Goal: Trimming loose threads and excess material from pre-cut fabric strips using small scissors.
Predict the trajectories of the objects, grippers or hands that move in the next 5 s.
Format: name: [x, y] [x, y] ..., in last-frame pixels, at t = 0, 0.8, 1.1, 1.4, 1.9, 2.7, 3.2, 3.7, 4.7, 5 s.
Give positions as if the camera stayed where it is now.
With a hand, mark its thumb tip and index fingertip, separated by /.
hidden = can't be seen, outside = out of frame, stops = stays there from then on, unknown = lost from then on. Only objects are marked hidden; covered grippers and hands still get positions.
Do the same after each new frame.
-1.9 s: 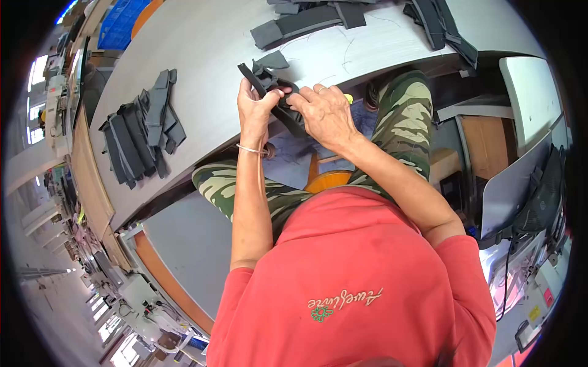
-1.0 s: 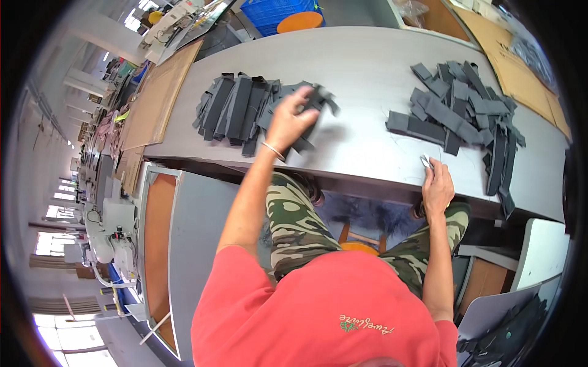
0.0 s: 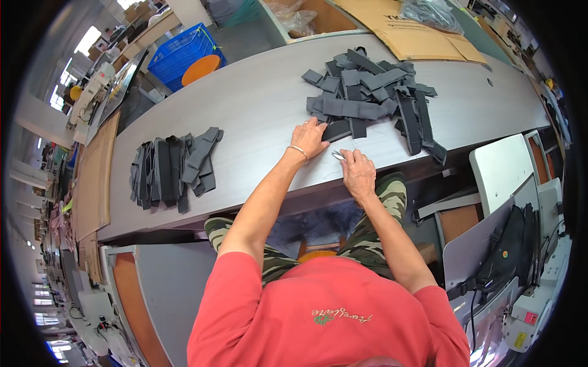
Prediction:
dark grey fabric strip: [334, 131] [303, 155] [305, 159] [308, 165] [300, 176] [303, 192] [306, 196] [282, 181] stops
small thread snips with yellow ribbon: [339, 157] [347, 151] [332, 135] [326, 134] [324, 170] [322, 162] [309, 177] [316, 193] [320, 190] [321, 189]
left hand: [325, 142]/[321, 124] [298, 160]/[305, 155] [301, 165]/[306, 160] [309, 173]/[311, 165] [299, 184]/[303, 176] [300, 198]/[307, 188] [303, 202]/[310, 191] [285, 187]/[289, 180] [279, 187]/[283, 179] [280, 188]/[283, 178]
right hand: [342, 161]/[343, 151] [342, 157]/[345, 144] [327, 138]/[325, 129] [324, 135]/[323, 131] [321, 172]/[318, 163] [322, 164]/[320, 158] [313, 177]/[311, 169] [317, 196]/[315, 188] [321, 194]/[318, 186] [322, 192]/[319, 184]

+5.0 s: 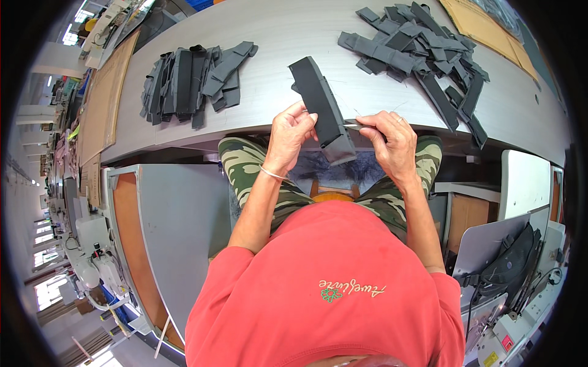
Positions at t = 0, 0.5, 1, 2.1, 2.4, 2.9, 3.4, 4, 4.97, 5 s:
dark grey fabric strip: [322, 109] [326, 112] [328, 105] [324, 114] [332, 110] [322, 96] [323, 98] [328, 112] [346, 133] [348, 133]
small thread snips with yellow ribbon: [362, 127] [358, 130] [354, 146] [358, 156] [364, 154] [370, 137] [368, 132] [363, 134] [378, 118] [380, 117]
left hand: [316, 115]/[320, 106] [317, 116]/[323, 105] [326, 121]/[323, 95] [327, 123]/[326, 110] [326, 129]/[329, 100] [334, 139]/[338, 108] [335, 139]/[338, 111] [342, 145]/[337, 106] [345, 144]/[350, 134] [347, 147]/[350, 135]
right hand: [362, 131]/[361, 121] [360, 132]/[359, 125] [349, 152]/[346, 142] [359, 164]/[347, 153] [357, 160]/[350, 149] [363, 148]/[361, 128] [361, 142]/[360, 127] [353, 140]/[349, 125] [363, 118]/[362, 116] [364, 116]/[364, 115]

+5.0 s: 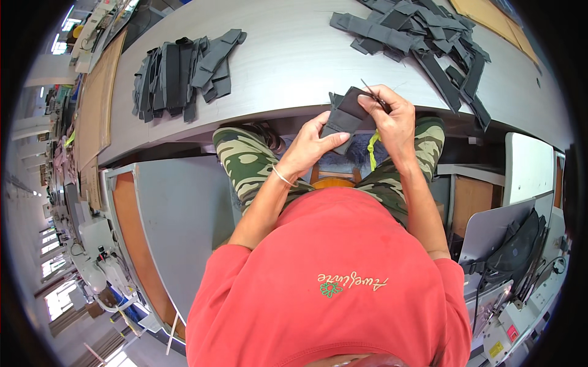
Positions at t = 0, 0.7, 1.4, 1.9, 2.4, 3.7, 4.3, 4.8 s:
dark grey fabric strip: [345, 117] [333, 111] [334, 111] [339, 117] [337, 113] [338, 106] [340, 105] [336, 102]
small thread snips with yellow ribbon: [378, 98] [379, 90] [360, 115] [351, 107] [355, 111] [358, 112] [366, 108] [365, 108]
left hand: [344, 131]/[347, 118] [329, 123]/[330, 110] [330, 119]/[331, 106] [337, 129]/[334, 116] [333, 128]/[331, 114] [330, 128]/[332, 113] [333, 127]/[333, 113] [340, 122]/[332, 97]
right hand: [361, 98]/[361, 96] [366, 93]/[370, 81] [360, 120]/[359, 112] [354, 112]/[354, 104] [359, 115]/[360, 106] [361, 116]/[361, 107] [362, 113]/[362, 103] [356, 116]/[356, 96]

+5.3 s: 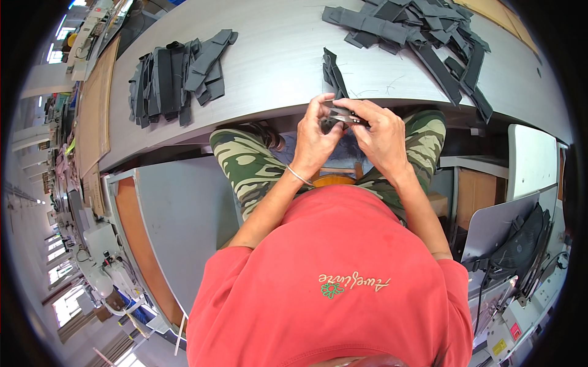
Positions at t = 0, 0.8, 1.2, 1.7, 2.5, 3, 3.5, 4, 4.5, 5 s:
dark grey fabric strip: [334, 88] [340, 102] [343, 100] [347, 86] [344, 88] [321, 84] [307, 89] [300, 88] [307, 95] [332, 113]
small thread snips with yellow ribbon: [347, 117] [354, 138] [367, 145] [353, 113] [356, 97] [350, 129] [348, 133] [331, 142] [353, 120] [375, 108]
left hand: [336, 121]/[330, 94] [333, 120]/[326, 114] [339, 114]/[332, 105] [343, 101]/[340, 95] [338, 109]/[334, 97] [329, 110]/[316, 100] [323, 114]/[307, 106] [316, 113]/[303, 113] [316, 112]/[306, 100] [324, 118]/[318, 99]
right hand: [352, 121]/[338, 101] [357, 140]/[350, 127] [362, 145]/[355, 134] [353, 114]/[349, 106] [344, 100]/[344, 88] [345, 136]/[347, 123] [341, 137]/[345, 128] [332, 144]/[330, 137] [341, 131]/[345, 111] [347, 109]/[349, 109]

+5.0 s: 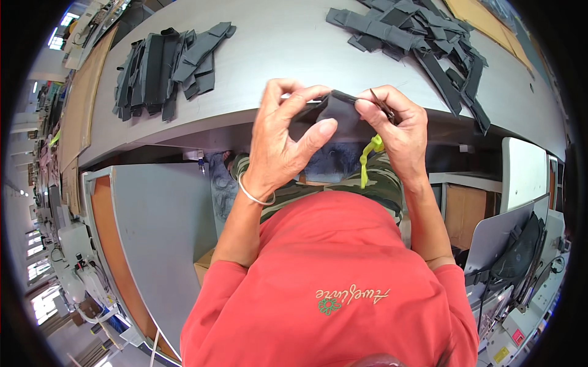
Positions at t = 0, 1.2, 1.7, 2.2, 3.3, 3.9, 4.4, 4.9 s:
dark grey fabric strip: [336, 110] [316, 164] [309, 169] [309, 167] [306, 167] [304, 154] stops
small thread snips with yellow ribbon: [384, 107] [370, 105] [365, 122] [357, 112] [333, 131] [326, 131] [315, 132] [314, 129]
left hand: [328, 113]/[322, 94] [320, 118]/[330, 116] [334, 125]/[337, 117] [323, 110]/[325, 111] [287, 97]/[318, 106] [293, 104]/[301, 107] [289, 103]/[297, 117] [292, 103]/[300, 114]
right hand: [353, 107]/[355, 107] [360, 110]/[360, 96] [355, 126]/[354, 120] [354, 121]/[354, 106] [323, 140]/[326, 118] [326, 139]/[325, 127] [315, 136]/[318, 129] [311, 131]/[312, 123]

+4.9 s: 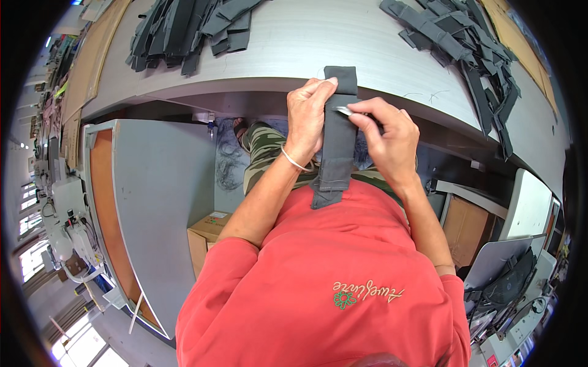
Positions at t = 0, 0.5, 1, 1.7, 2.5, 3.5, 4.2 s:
dark grey fabric strip: [338, 138] [352, 138] [356, 84] [368, 69] [355, 88] [334, 79] [330, 85]
small thread snips with yellow ribbon: [354, 113] [396, 87] [413, 113] [390, 112] [392, 125] [392, 117] [383, 117]
left hand: [333, 81]/[339, 94] [344, 110]/[372, 119] [365, 103]/[384, 92] [354, 83]/[350, 74] [359, 90]/[362, 91] [357, 94]/[327, 61] [360, 113]/[331, 69]
right hand: [350, 115]/[353, 106] [380, 94]/[377, 85] [376, 119]/[385, 93] [378, 126]/[372, 115] [376, 122]/[371, 118] [389, 118]/[387, 108] [390, 121]/[389, 114]

